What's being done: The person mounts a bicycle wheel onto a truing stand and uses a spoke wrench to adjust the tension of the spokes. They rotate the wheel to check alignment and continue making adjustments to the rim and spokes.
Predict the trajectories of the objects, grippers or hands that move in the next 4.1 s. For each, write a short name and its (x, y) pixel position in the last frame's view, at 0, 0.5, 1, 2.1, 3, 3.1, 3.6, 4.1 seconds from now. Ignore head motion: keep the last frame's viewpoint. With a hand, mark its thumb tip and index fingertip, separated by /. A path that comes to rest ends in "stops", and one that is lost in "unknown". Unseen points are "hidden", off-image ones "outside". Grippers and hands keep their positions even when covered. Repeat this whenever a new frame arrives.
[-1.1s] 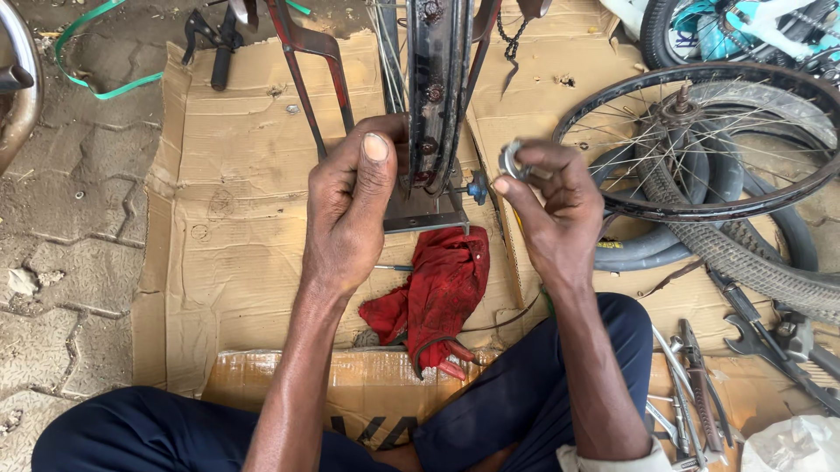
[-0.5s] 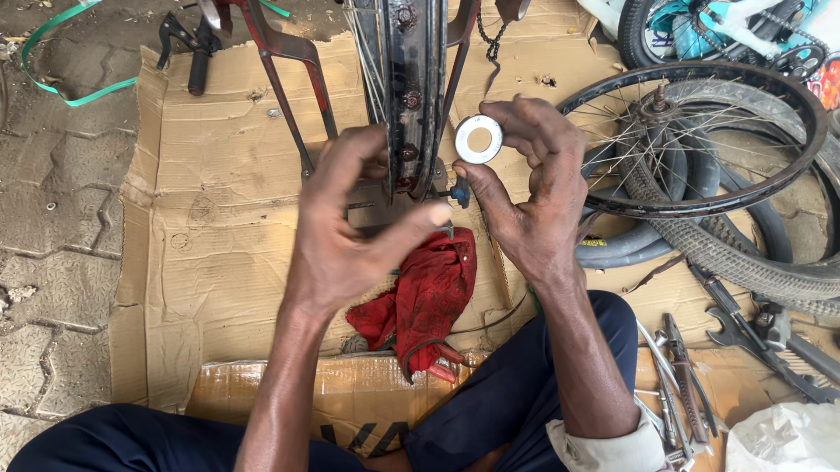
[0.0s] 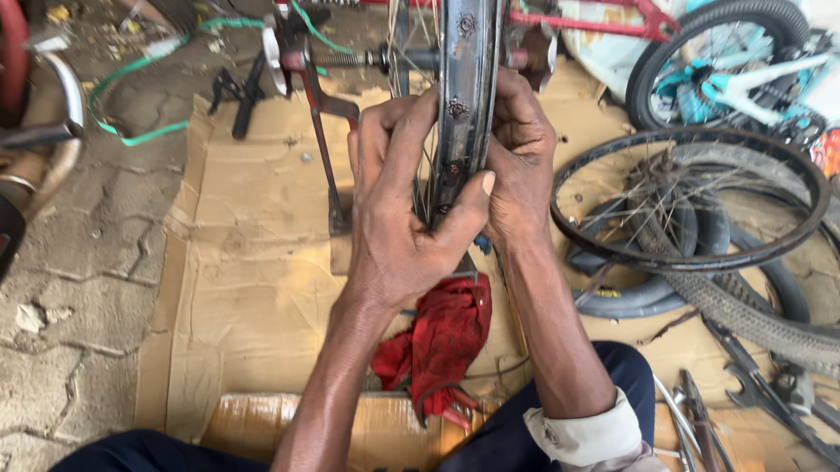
black bicycle wheel without tire: (459, 105) (454, 74) (459, 72) (454, 90) (459, 70) (463, 66) (446, 55) (448, 56)
left hand: (480, 189)/(431, 102) (506, 154)/(416, 41) (505, 146)/(422, 18) (417, 3)/(463, 47) (483, 113)/(419, 28) (506, 124)/(427, 31) (482, 124)/(396, 15) (479, 101)/(401, 3)
right hand: (460, 128)/(475, 76) (451, 77)/(447, 42) (448, 57)/(458, 11) (428, 84)/(428, 19) (443, 45)/outside (456, 53)/outside (454, 63)/outside (447, 21)/outside

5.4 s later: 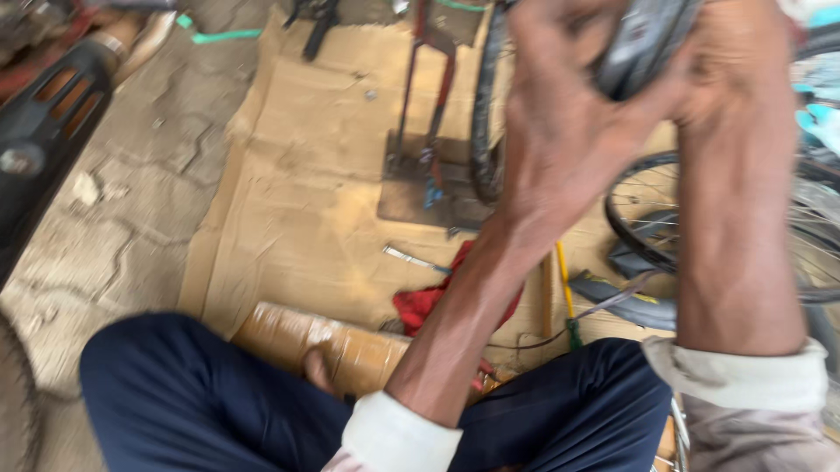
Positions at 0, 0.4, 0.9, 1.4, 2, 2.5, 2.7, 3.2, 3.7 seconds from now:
black bicycle wheel without tire: (637, 52) (654, 21) (640, 42) (670, 14) outside (661, 11) (665, 15) (646, 50) (636, 68)
round silver spoke wrench: hidden outside outside hidden hidden hidden hidden outside (626, 29)
left hand: (689, 73)/(577, 11) (691, 74)/outside (600, 173)/(606, 47) (685, 100)/outside (695, 84)/outside (675, 90)/outside (674, 91)/outside (598, 6)/outside outside/(640, 17)
right hand: outside (647, 22)/outside outside (651, 38)/(642, 6) (634, 9)/outside outside outside outside (591, 50)/outside

